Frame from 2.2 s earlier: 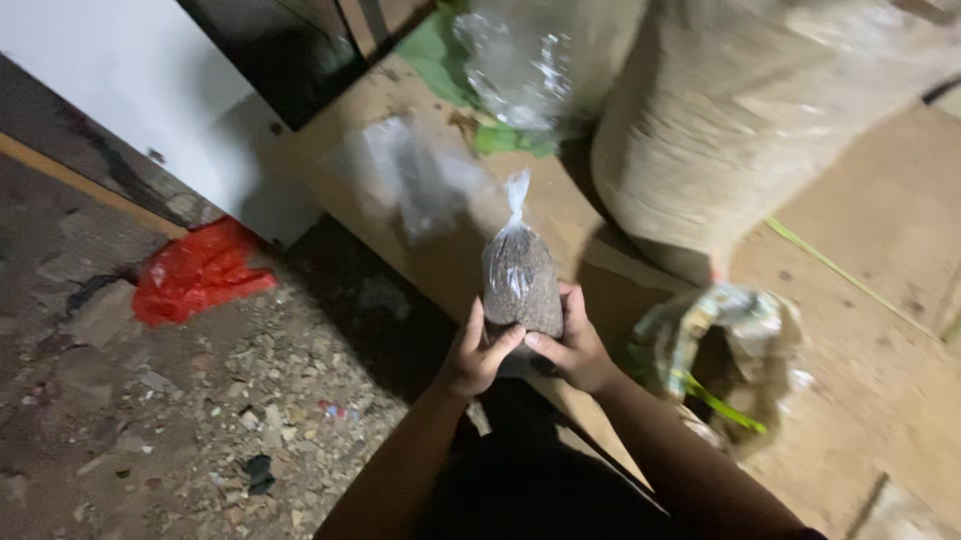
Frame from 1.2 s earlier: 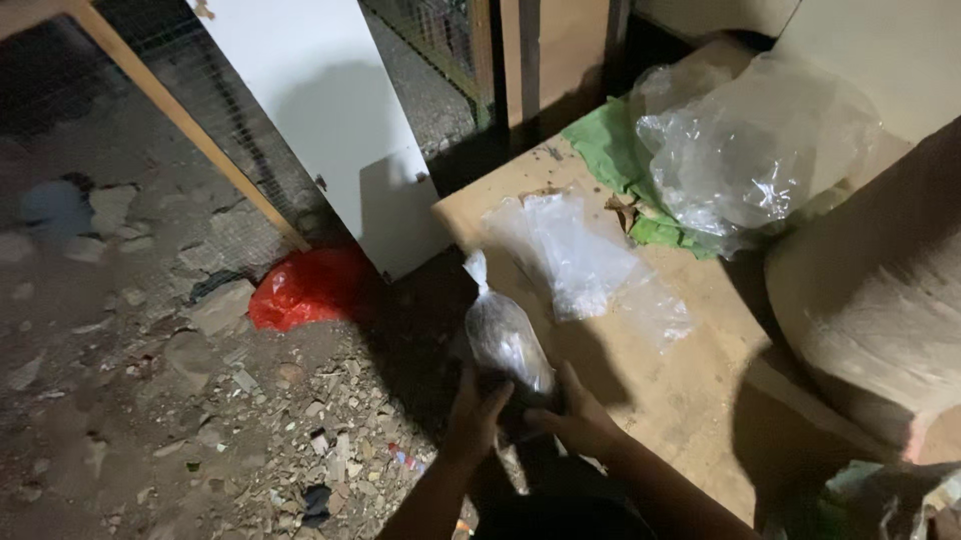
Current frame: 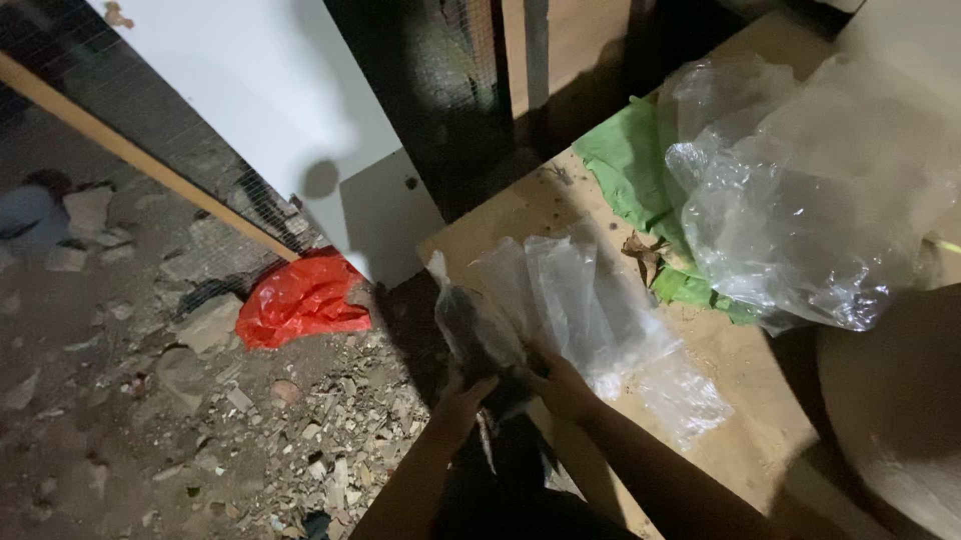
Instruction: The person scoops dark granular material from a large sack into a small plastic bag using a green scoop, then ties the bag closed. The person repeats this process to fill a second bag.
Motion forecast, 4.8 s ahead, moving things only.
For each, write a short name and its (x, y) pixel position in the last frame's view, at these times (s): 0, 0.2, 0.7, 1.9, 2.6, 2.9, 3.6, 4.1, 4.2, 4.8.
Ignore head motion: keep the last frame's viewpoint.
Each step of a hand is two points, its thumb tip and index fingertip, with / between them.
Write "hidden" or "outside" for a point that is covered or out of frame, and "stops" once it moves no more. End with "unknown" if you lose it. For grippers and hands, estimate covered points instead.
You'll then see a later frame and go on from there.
tied plastic bag of dark granules: (479, 334) (493, 318) (497, 312) (502, 314) (499, 323) (497, 337) (525, 348) (572, 317) stops
stack of flat clear plastic bags: (578, 310) (578, 310) (600, 325) (636, 323) stops
small clear plastic bag: hidden hidden hidden hidden hidden hidden hidden (636, 365) (633, 363) (681, 371)
left hand: (493, 375)/(475, 345) (502, 366)/(487, 337) (506, 362)/(489, 337) (519, 365)/(496, 348) (502, 380)/(504, 360) (483, 355)/(459, 346) (533, 380)/(530, 388) (554, 397)/(558, 393) (556, 392)/(555, 390) (661, 332)/(662, 325)
right hand: (520, 372)/(522, 338) (526, 357)/(528, 330) (554, 327)/(545, 313) (522, 359)/(530, 323) (519, 356)/(528, 322) (542, 364)/(558, 334) (653, 396)/(685, 384) (644, 389)/(654, 390) (645, 388)/(653, 393) (694, 416)/(682, 412)

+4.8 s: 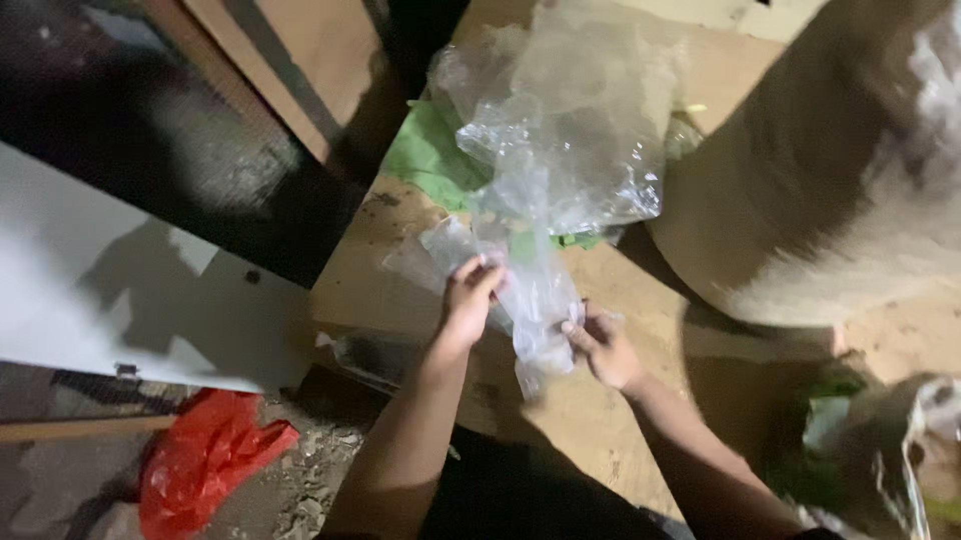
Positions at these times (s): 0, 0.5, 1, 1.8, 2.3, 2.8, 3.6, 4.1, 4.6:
small clear plastic bag: (533, 293) (579, 274) (624, 370) (747, 470) (770, 474) (808, 489) (781, 489) (790, 473) (848, 462)
left hand: (499, 271)/(500, 262) (504, 235)/(481, 225) (609, 369)/(609, 361) (730, 449)/(734, 413) (758, 456)/(775, 463) (777, 452)/(785, 440) (805, 465)/(801, 462) (798, 441)/(790, 438) (818, 458)/(820, 449)
right hand: (560, 325)/(552, 325) (653, 298)/(638, 302) (642, 387)/(658, 352) (789, 488)/(794, 507) (793, 510)/(804, 511) (887, 523)/(877, 506) (779, 484)/(814, 462) (813, 483)/(827, 475) (905, 495)/(890, 490)

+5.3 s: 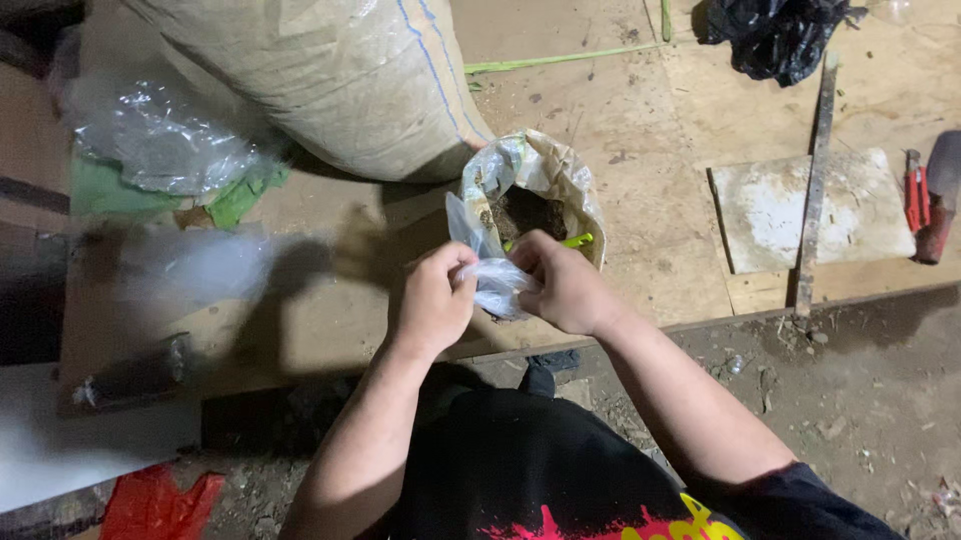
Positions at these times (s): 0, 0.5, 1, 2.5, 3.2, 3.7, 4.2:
small clear plastic bag: (493, 279) (484, 314) (481, 340) (449, 284) (433, 230) (489, 177) (442, 185)
green plastic scoop: (568, 241) (568, 241) (568, 241) (534, 267) (539, 243) (594, 218) (600, 216)
left hand: (473, 268)/(477, 256) (468, 292)/(470, 281) (467, 315)/(480, 323) (429, 268)/(432, 274) (412, 211)/(416, 217) (442, 154)/(448, 146) (375, 168)/(390, 145)
right hand: (520, 299)/(514, 259) (494, 331)/(490, 282) (500, 344)/(491, 312) (544, 273)/(550, 276) (555, 250)/(563, 263) (615, 226)/(624, 234) (626, 224)/(631, 231)

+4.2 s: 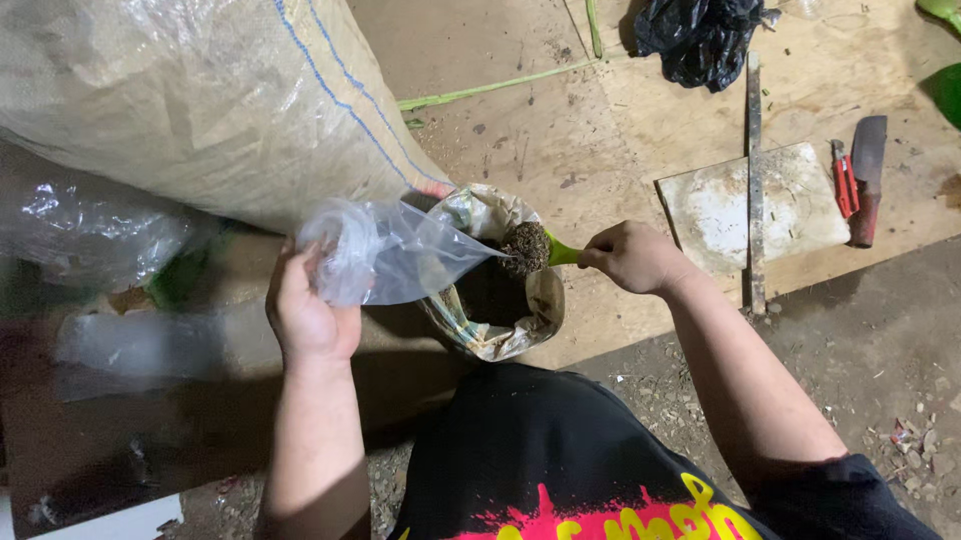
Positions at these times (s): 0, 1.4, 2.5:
small clear plastic bag: (383, 252) (506, 253) (511, 261)
left hand: (307, 247)/(321, 219) (491, 293)/(500, 244) (525, 304)/(511, 227)
right hand: (580, 256)/(586, 259) (553, 249)/(608, 276) (541, 236)/(550, 230)

